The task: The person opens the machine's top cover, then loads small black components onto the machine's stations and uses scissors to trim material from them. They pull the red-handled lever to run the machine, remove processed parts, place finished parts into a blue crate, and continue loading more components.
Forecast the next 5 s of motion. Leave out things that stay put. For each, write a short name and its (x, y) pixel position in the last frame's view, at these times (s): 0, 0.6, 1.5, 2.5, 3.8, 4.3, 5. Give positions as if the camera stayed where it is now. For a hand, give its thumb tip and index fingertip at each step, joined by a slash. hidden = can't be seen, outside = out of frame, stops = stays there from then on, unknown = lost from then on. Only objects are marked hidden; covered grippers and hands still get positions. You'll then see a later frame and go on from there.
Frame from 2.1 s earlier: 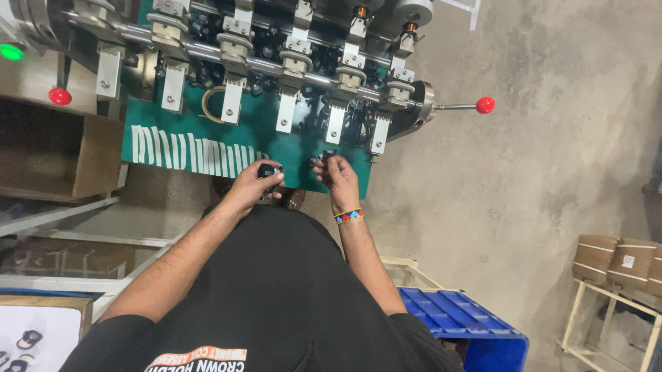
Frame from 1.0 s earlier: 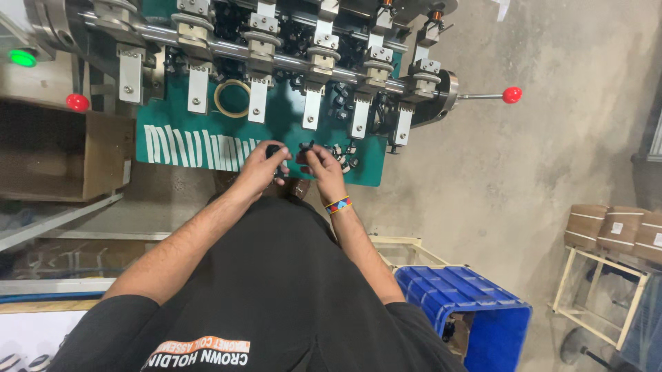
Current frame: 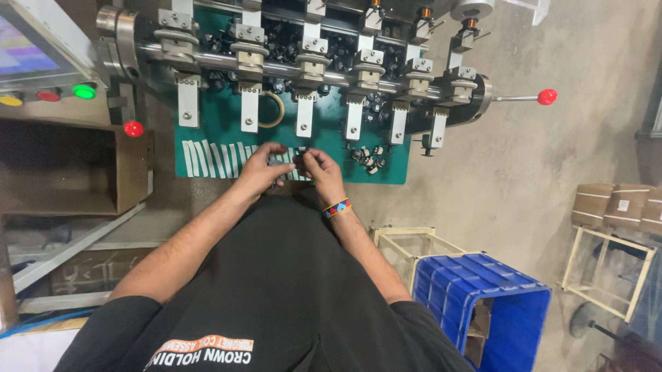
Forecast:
bunch of taped black coils: (368, 159) (368, 159) (368, 159) (368, 159) (371, 154) (380, 151) (373, 152)
small black bobbin: (301, 159) (305, 142) (305, 135) stops
small black bobbin: hidden (256, 158) (254, 136) (254, 129) stops
small black bobbin: hidden hidden (217, 174) (196, 129) (193, 123) stops
left hand: (289, 166)/(285, 149) (264, 166)/(262, 150) (214, 163)/(221, 157) (184, 160)/(193, 159) (260, 192)/(253, 195) (287, 249)/(278, 251) (287, 249)/(278, 246)
right hand: (307, 153)/(302, 150) (311, 140)/(302, 142) (262, 133)/(255, 137) (197, 126)/(188, 128) (357, 147)/(374, 128) (373, 157)/(382, 137) (369, 162)/(372, 137)

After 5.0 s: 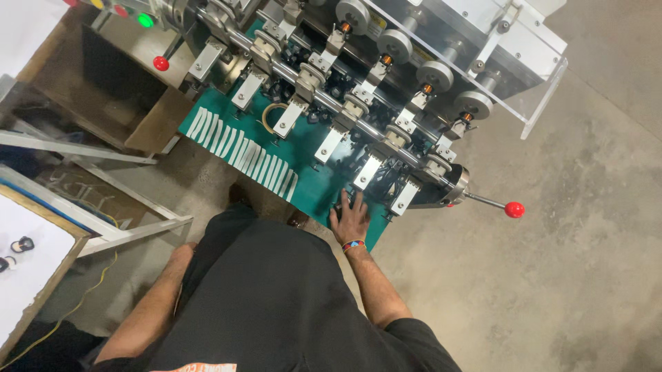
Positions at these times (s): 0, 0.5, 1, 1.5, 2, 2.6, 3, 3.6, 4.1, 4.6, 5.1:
roll of masking tape: (277, 119) (277, 119) (277, 119) (277, 119) (277, 119) (277, 119) (277, 119) (272, 121) (279, 198) (286, 246) (288, 237)
bunch of taped black coils: (346, 209) (348, 202) (346, 197) (291, 190) (91, 204) outside outside outside outside hidden hidden
strip of masking tape: hidden hidden hidden hidden hidden hidden hidden hidden hidden (296, 226) (305, 214)
left hand: (211, 247)/(208, 241) (206, 249)/(206, 244) (200, 256)/(200, 252) (162, 259)/(161, 260) (97, 283)/(106, 286) (18, 285)/(32, 286) (98, 265)/(106, 267) (139, 217)/(139, 214) (252, 198)/(253, 178) (306, 218)/(304, 211) (320, 196)/(324, 194)
right hand: (332, 209)/(344, 187) (330, 205)/(339, 189) (329, 196)/(339, 184) (266, 189)/(277, 180) (61, 225)/(56, 209) outside (187, 185)/(194, 179) (235, 128)/(240, 113) (263, 203)/(271, 198) (297, 232)/(284, 237) (305, 215)/(291, 222)

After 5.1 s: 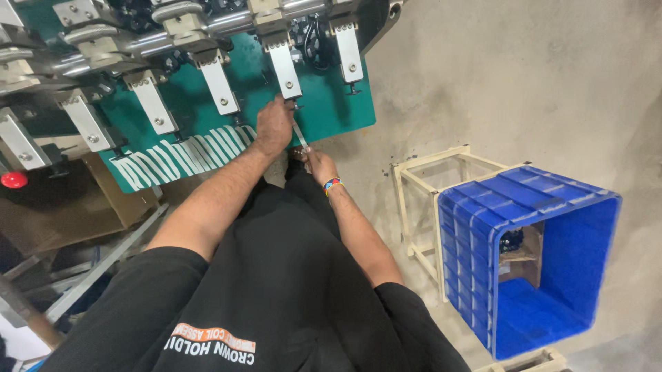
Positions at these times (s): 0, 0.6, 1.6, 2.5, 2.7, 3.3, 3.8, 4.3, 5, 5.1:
roll of masking tape: (309, 160) (300, 171) (295, 167) (292, 168) (293, 167) (284, 172) (289, 169) (282, 172) (285, 172) (287, 168)
strip of masking tape: hidden (293, 164) (289, 126) stops
strip of masking tape: hidden hidden (287, 153) (282, 129) stops
strip of masking tape: hidden hidden hidden (283, 156) (278, 140) (275, 131) stops
strip of masking tape: hidden hidden hidden hidden hidden (274, 165) (270, 136) stops
strip of masking tape: hidden hidden hidden hidden hidden hidden hidden (276, 164) (263, 136) (264, 135)
left hand: (295, 107)/(296, 101) (299, 161)/(289, 152) (288, 142)/(277, 135) (286, 146)/(275, 140) (277, 122)/(266, 117) (284, 170)/(275, 159) (270, 119)/(263, 108) (280, 168)/(269, 160) (262, 129)/(245, 106) (257, 131)/(242, 110)
right hand: (301, 136)/(296, 153) (286, 165)/(287, 164) (287, 156)/(283, 167) (278, 162)/(278, 171) (283, 148)/(277, 163) (264, 173)/(268, 168) (271, 142)/(269, 163) (257, 175)/(264, 170) (268, 148)/(266, 170) (267, 147)/(269, 166)

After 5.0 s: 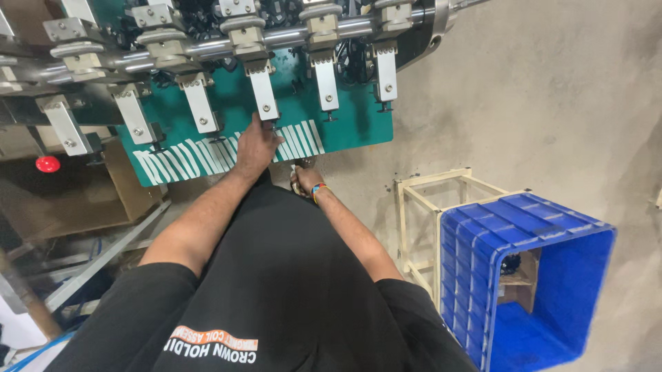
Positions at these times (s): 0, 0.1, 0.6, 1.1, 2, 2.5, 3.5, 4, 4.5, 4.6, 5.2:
roll of masking tape: (298, 181) (300, 177) (306, 156) (160, 102) stops
left hand: (286, 138)/(273, 115) (281, 139)/(269, 119) (209, 223)/(203, 217) (233, 230)/(236, 228) (251, 210)/(240, 191) (247, 204)/(238, 188) (240, 211)/(236, 185) (242, 206)/(238, 187) (226, 189)/(222, 171) (219, 185)/(210, 164) (188, 183)/(189, 177)
right hand: (287, 156)/(284, 178) (288, 155)/(287, 174) (286, 179)/(289, 166) (249, 179)/(242, 166) (354, 207)/(349, 199) (346, 195)/(347, 192) (338, 203)/(340, 191) (340, 197)/(346, 193) (325, 192)/(333, 191) (318, 191)/(327, 191) (300, 177)/(306, 168)

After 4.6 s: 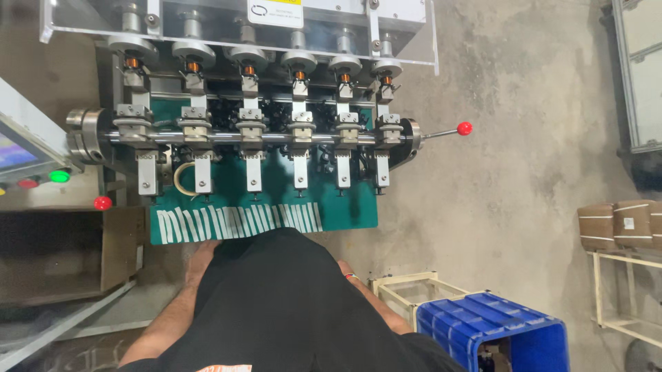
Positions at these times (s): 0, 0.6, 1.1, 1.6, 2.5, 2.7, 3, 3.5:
left hand: (229, 249)/(223, 231) (201, 244)/(201, 241) (189, 249)/(191, 250) (195, 247)/(197, 248) (200, 242)/(203, 243) (200, 242)/(203, 243) (198, 243)/(201, 244) (193, 247)/(197, 249)
right hand: (316, 264)/(322, 266) (301, 249)/(306, 243) (288, 245)/(299, 231) (288, 244)/(296, 232) (298, 244)/(304, 233) (298, 243)/(304, 232) (296, 242)/(301, 232) (302, 244)/(299, 234)

